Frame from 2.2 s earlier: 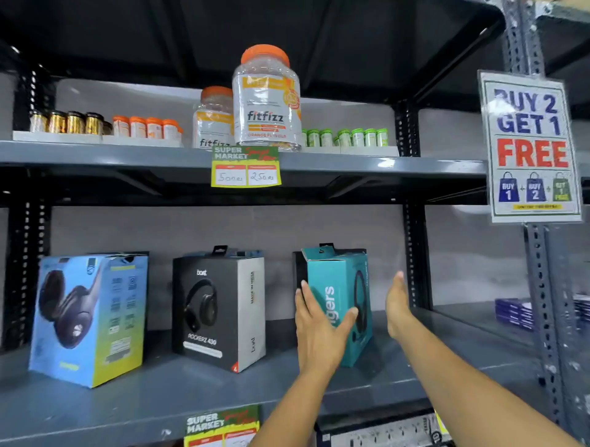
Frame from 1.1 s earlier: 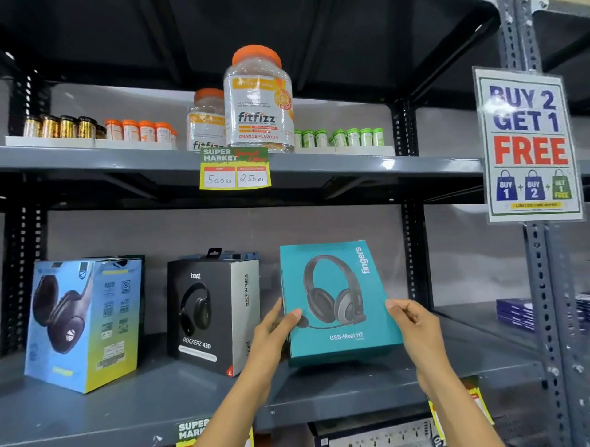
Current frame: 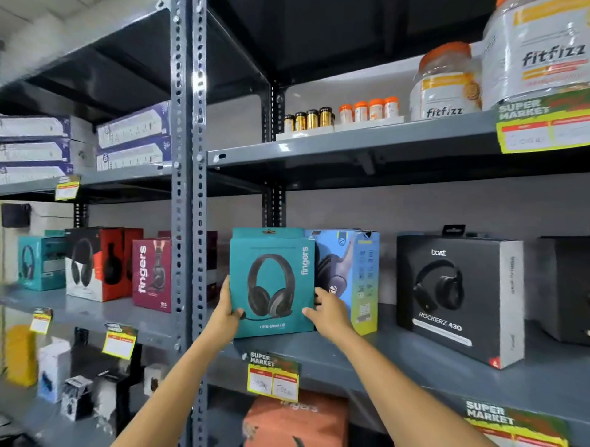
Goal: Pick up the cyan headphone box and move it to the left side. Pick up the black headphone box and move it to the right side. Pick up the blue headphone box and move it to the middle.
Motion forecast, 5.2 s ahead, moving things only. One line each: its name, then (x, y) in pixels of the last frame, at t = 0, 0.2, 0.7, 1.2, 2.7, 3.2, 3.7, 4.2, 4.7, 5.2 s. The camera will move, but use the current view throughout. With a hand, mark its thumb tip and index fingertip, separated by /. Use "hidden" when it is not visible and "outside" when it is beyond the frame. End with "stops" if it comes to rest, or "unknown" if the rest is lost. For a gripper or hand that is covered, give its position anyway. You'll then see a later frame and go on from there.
black boAt headphone box: (458, 295) (458, 295) (451, 289) (465, 283) outside outside stops
blue Zebronics headphone box: (346, 279) (346, 279) (346, 279) (346, 279) (346, 279) (346, 279) (346, 281) (392, 290) (421, 293) (459, 275)
left hand: (240, 310)/(233, 273) (252, 312)/(222, 282) (408, 294)/(396, 289) (414, 287)/(410, 283) outside (420, 302)/(433, 290) (315, 319)/(321, 314) (366, 314)/(356, 298) (381, 310)/(369, 317) (417, 300)/(400, 292)
right hand: (302, 311)/(305, 300) (314, 300)/(324, 273) (474, 320)/(516, 315) (527, 305)/(557, 333) outside (517, 282)/(557, 251) (336, 307)/(370, 290) (439, 319)/(429, 315) (492, 314)/(485, 334) (515, 314)/(528, 276)

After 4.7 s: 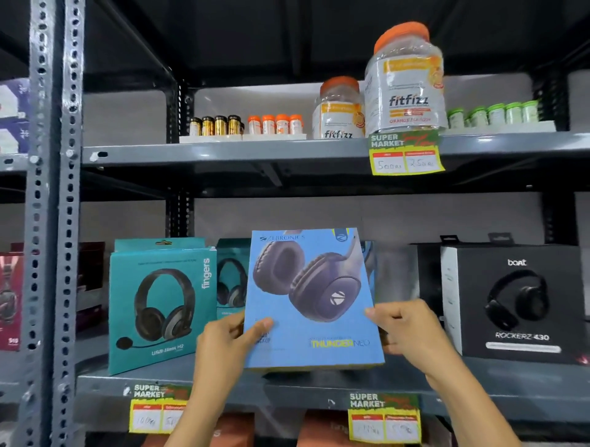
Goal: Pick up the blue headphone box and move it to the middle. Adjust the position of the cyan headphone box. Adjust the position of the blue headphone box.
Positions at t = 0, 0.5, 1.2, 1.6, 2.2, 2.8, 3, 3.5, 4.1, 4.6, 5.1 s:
cyan Fingers headphone box: (162, 306) (162, 306) (162, 306) (162, 306) (221, 289) (228, 295) (223, 297) (219, 304) (204, 304) stops
blue Zebronics headphone box: (312, 299) (348, 279) (365, 297) (365, 297) (365, 297) (365, 297) (365, 297) (365, 297) (365, 297) (361, 297) (361, 302)
left hand: (274, 319)/(265, 327) (312, 305)/(298, 299) (286, 307)/(257, 279) (133, 322)/(89, 313) (173, 268)/(190, 286) (196, 273)/(199, 288) (190, 276)/(198, 287) (178, 282)/(182, 301) (127, 267)/(146, 266) (300, 258)/(302, 246) (309, 271)/(323, 289)
right hand: (367, 313)/(362, 331) (387, 309)/(396, 277) (404, 311)/(421, 274) (274, 315)/(286, 288) (266, 280)/(259, 288) (258, 273)/(242, 286) (252, 278)/(239, 292) (246, 281)/(233, 297) (265, 265)/(272, 267) (415, 260)/(413, 249) (389, 296)/(386, 307)

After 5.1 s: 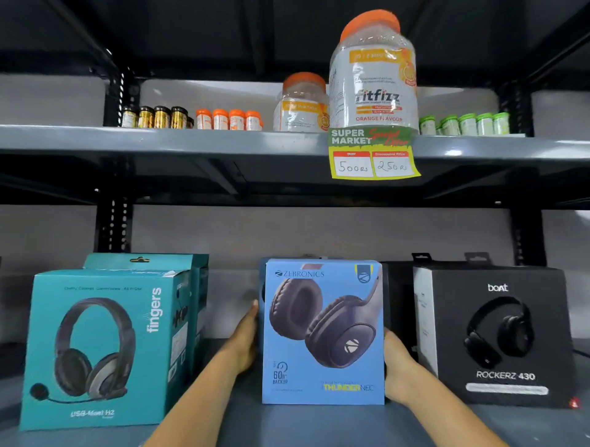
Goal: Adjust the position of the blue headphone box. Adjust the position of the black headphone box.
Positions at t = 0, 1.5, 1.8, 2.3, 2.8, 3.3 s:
black boAt headphone box: (495, 334) (495, 334) (495, 334) (495, 334) (475, 328) (499, 339)
blue Zebronics headphone box: (324, 332) (321, 341) stops
left hand: (262, 295)/(280, 316) (273, 315)/(271, 341) (267, 286)/(258, 254) (430, 295)/(424, 295) (411, 300)/(436, 321) (419, 318)/(445, 337)
right hand: (355, 327)/(351, 340) (356, 323)/(358, 346) (444, 292)/(419, 277) outside/(571, 301) (498, 317)/(497, 336) (530, 332)/(536, 353)

